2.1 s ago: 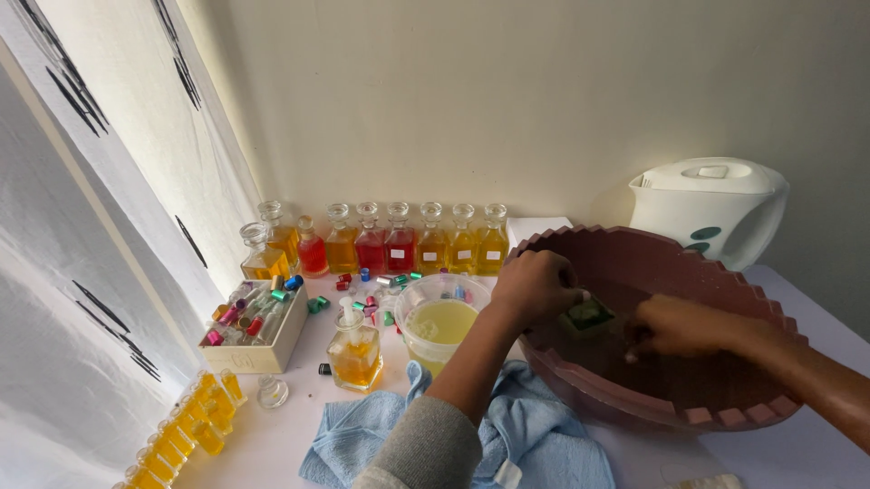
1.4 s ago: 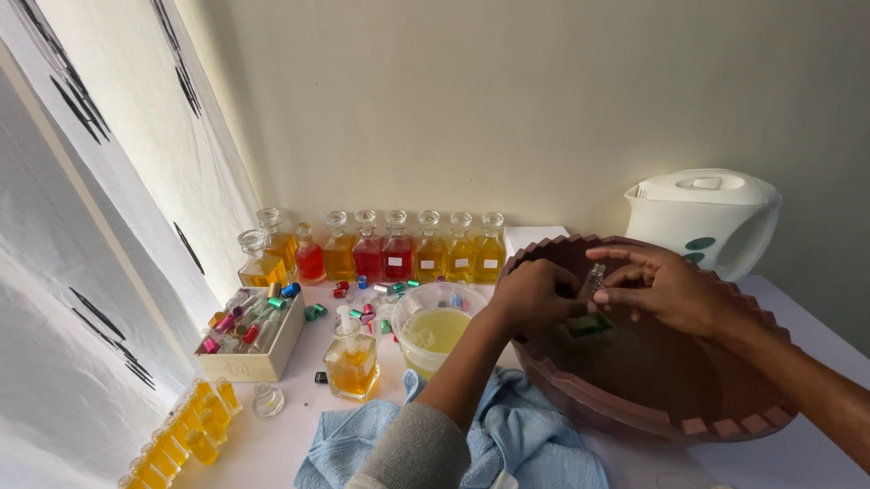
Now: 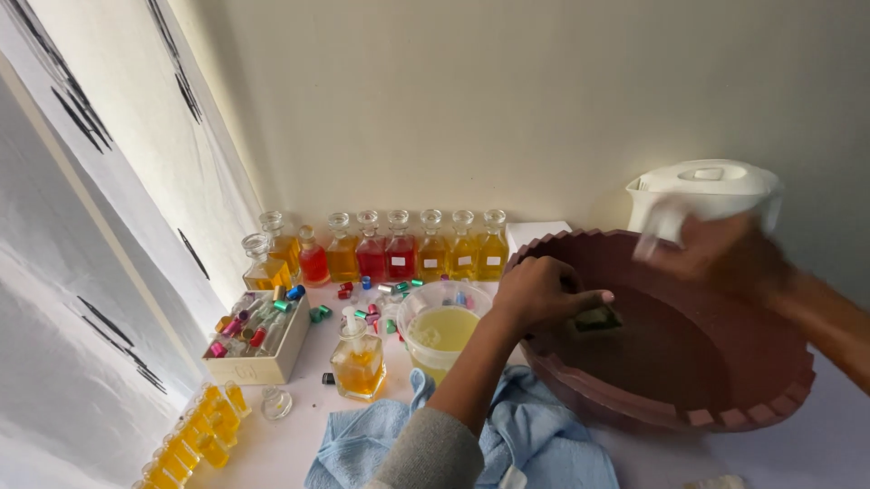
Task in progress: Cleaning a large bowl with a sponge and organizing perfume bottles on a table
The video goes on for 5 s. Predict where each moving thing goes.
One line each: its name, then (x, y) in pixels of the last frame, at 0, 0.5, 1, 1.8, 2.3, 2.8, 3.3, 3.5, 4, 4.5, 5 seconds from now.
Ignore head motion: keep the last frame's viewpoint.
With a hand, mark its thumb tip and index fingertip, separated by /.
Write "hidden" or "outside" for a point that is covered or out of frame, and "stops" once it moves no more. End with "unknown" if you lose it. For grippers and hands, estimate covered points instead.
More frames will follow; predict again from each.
small clear glass vial: (654, 231) (783, 149) (805, 168) (732, 217) (661, 259) hidden hidden hidden hidden hidden hidden
yellow and green sponge: (594, 318) (594, 318) (594, 318) (594, 318) (594, 318) (625, 306) (621, 282) (619, 272) (626, 283) (646, 319) (635, 251)
left hand: (612, 294)/(577, 308) (611, 302)/(565, 312) (605, 302)/(571, 307) (609, 306)/(578, 309) (602, 308)/(581, 305) (611, 310)/(603, 305) (585, 310)/(570, 301) (606, 289)/(576, 286) (620, 267)/(626, 267) (612, 275)/(604, 277) (639, 273)/(620, 270)
right hand: (643, 252)/(697, 255) (738, 160)/(817, 132) (763, 167)/(838, 156) (703, 240)/(751, 194) (647, 277)/(623, 258) (636, 306)/(637, 305) (615, 335)/(599, 325) (606, 255)/(594, 258) (617, 227)/(616, 260) (641, 320)/(634, 304) (632, 236)/(621, 233)

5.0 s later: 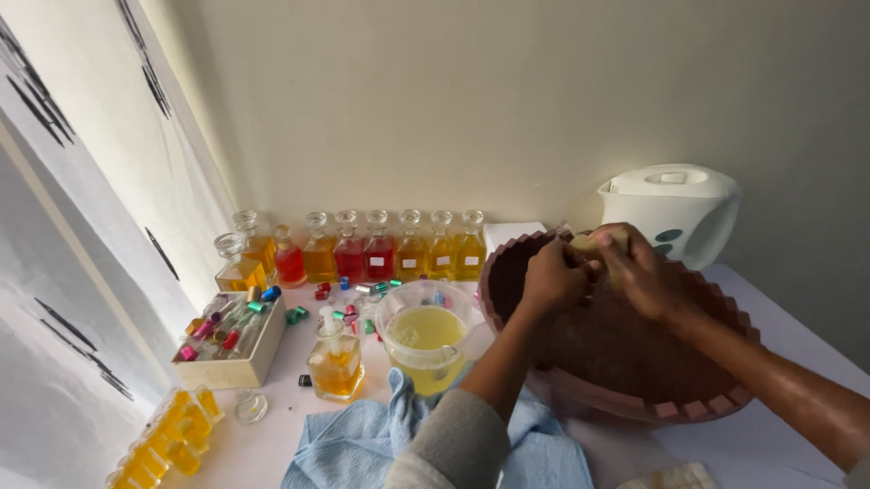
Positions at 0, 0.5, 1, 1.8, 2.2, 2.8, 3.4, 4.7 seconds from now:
small clear glass vial: hidden hidden hidden hidden hidden (559, 255) (555, 284) hidden
yellow and green sponge: (593, 244) (596, 265) (593, 249) (606, 273) (566, 251) (585, 258) (593, 267) (597, 251)
left hand: (602, 268)/(586, 265) (594, 254)/(592, 247) (588, 278)/(582, 273) (578, 250)/(566, 282) (553, 239)/(561, 264) (565, 253)/(551, 270) (547, 269)/(549, 272) (583, 247)/(592, 262)
right hand: (595, 233)/(586, 230) (585, 220)/(594, 253) (593, 213)/(610, 253) (581, 284)/(573, 296) (565, 225)/(575, 256) (570, 259)/(584, 241) (586, 256)/(588, 262) (606, 230)/(593, 237)

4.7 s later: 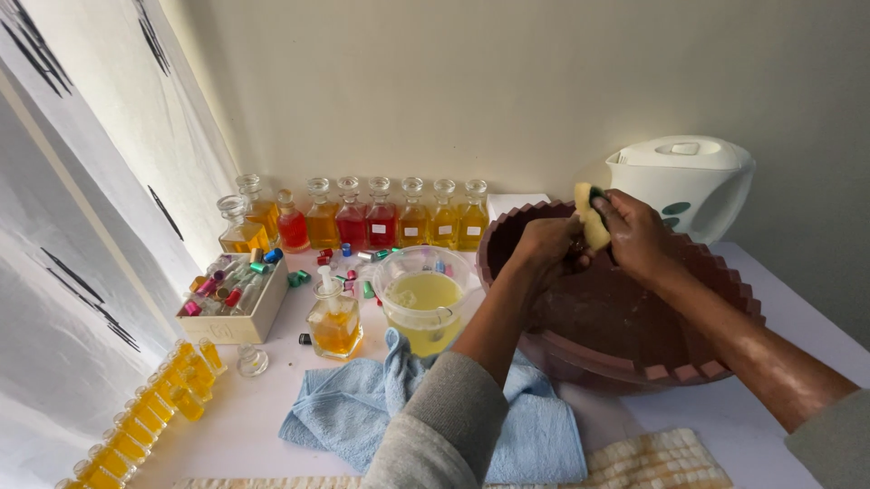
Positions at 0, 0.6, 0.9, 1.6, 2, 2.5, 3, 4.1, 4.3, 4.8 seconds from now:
yellow and green sponge: (591, 216) (629, 321) (624, 237) hidden hidden (604, 249) (599, 233) (592, 252) (593, 255) (615, 314)
left hand: (581, 217)/(589, 232) (582, 249)/(577, 250) (560, 271)/(566, 272) (609, 222)/(623, 224) (584, 246)/(575, 251) (579, 246)/(573, 241) (593, 239)/(591, 248) (581, 247)/(590, 246) (567, 254)/(576, 263) (598, 233)/(583, 230)
right hand: (604, 199)/(591, 206) (620, 315)/(620, 306) (609, 189)/(603, 214) (589, 198)/(594, 224) (607, 283)/(609, 269) (611, 216)/(584, 225) (601, 248)/(630, 255) (599, 269)/(594, 259) (595, 270)/(613, 275) (612, 315)/(615, 311)

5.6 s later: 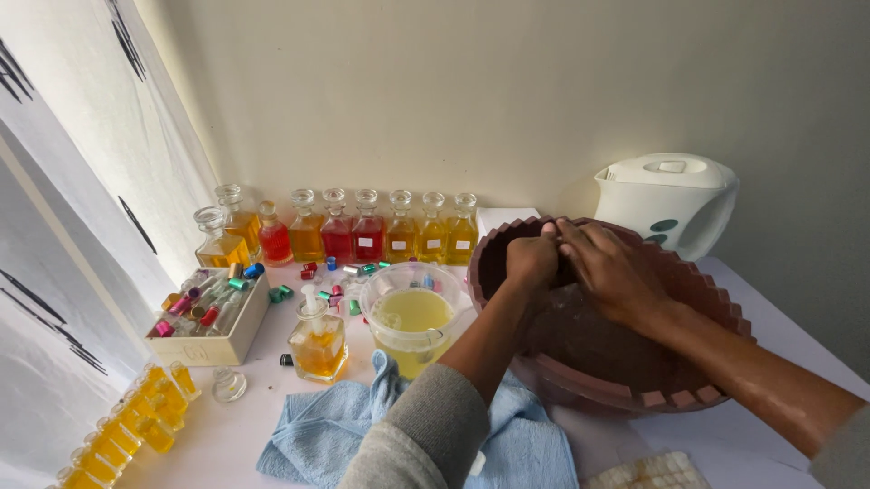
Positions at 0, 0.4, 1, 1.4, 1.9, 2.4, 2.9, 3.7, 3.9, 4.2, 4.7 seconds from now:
small clear glass vial: hidden hidden hidden hidden (567, 249) hidden hidden hidden hidden (581, 266) hidden
yellow and green sponge: hidden hidden (574, 252) (593, 253) (580, 282) (592, 320) (577, 229) (598, 299) (599, 334) (587, 249) (579, 247)
left hand: (550, 226)/(564, 243) (593, 243)/(593, 259) (583, 234)/(577, 249) (586, 237)/(586, 245) (572, 236)/(570, 251) (549, 233)/(559, 258) (579, 254)/(592, 262) (570, 276)/(547, 279) (559, 273)/(544, 278) (589, 284)/(568, 284) (592, 268)/(587, 261)
right hand: (562, 242)/(554, 228) (583, 219)/(600, 260) (587, 263)/(575, 246) (579, 266)/(579, 239) (593, 301)/(568, 278) (594, 325)/(589, 314) (560, 226)/(552, 234) (592, 309)/(587, 291) (612, 339)/(599, 324) (584, 230)/(574, 239) (591, 217)/(609, 263)

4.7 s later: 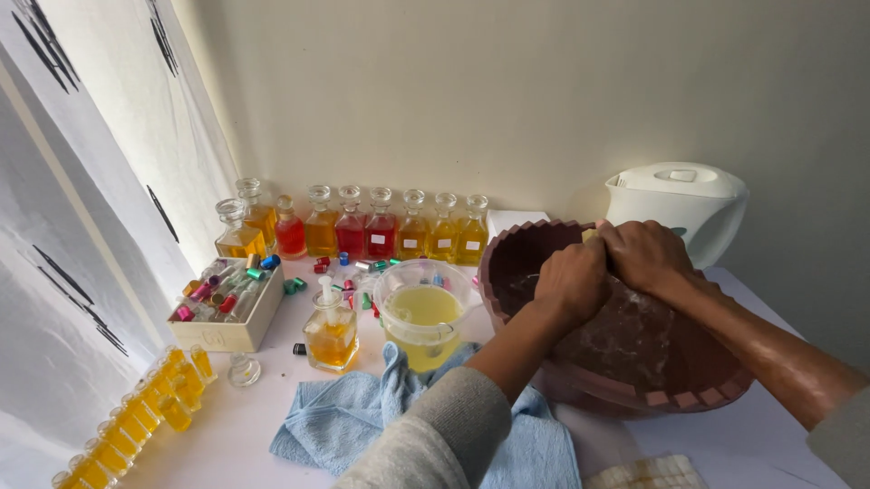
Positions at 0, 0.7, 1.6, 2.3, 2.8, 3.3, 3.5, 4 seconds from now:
small clear glass vial: hidden hidden (615, 265) hidden hidden (651, 298) (649, 261) (538, 428)
yellow and green sponge: (593, 239) (615, 249) (597, 360) stops
left hand: (601, 269)/(596, 263) (597, 261)/(590, 262) (592, 265)/(584, 267) (589, 260)/(562, 245) (564, 318)/(544, 299) (553, 298)/(538, 289) (543, 296)/(532, 289) (428, 434)/(433, 401)
right hand: (601, 220)/(617, 266) (608, 242)/(609, 266) (604, 273)/(598, 259) (604, 308)/(606, 314) (626, 303)/(623, 301) (680, 293)/(683, 295) (650, 272)/(651, 265) (520, 442)/(520, 425)

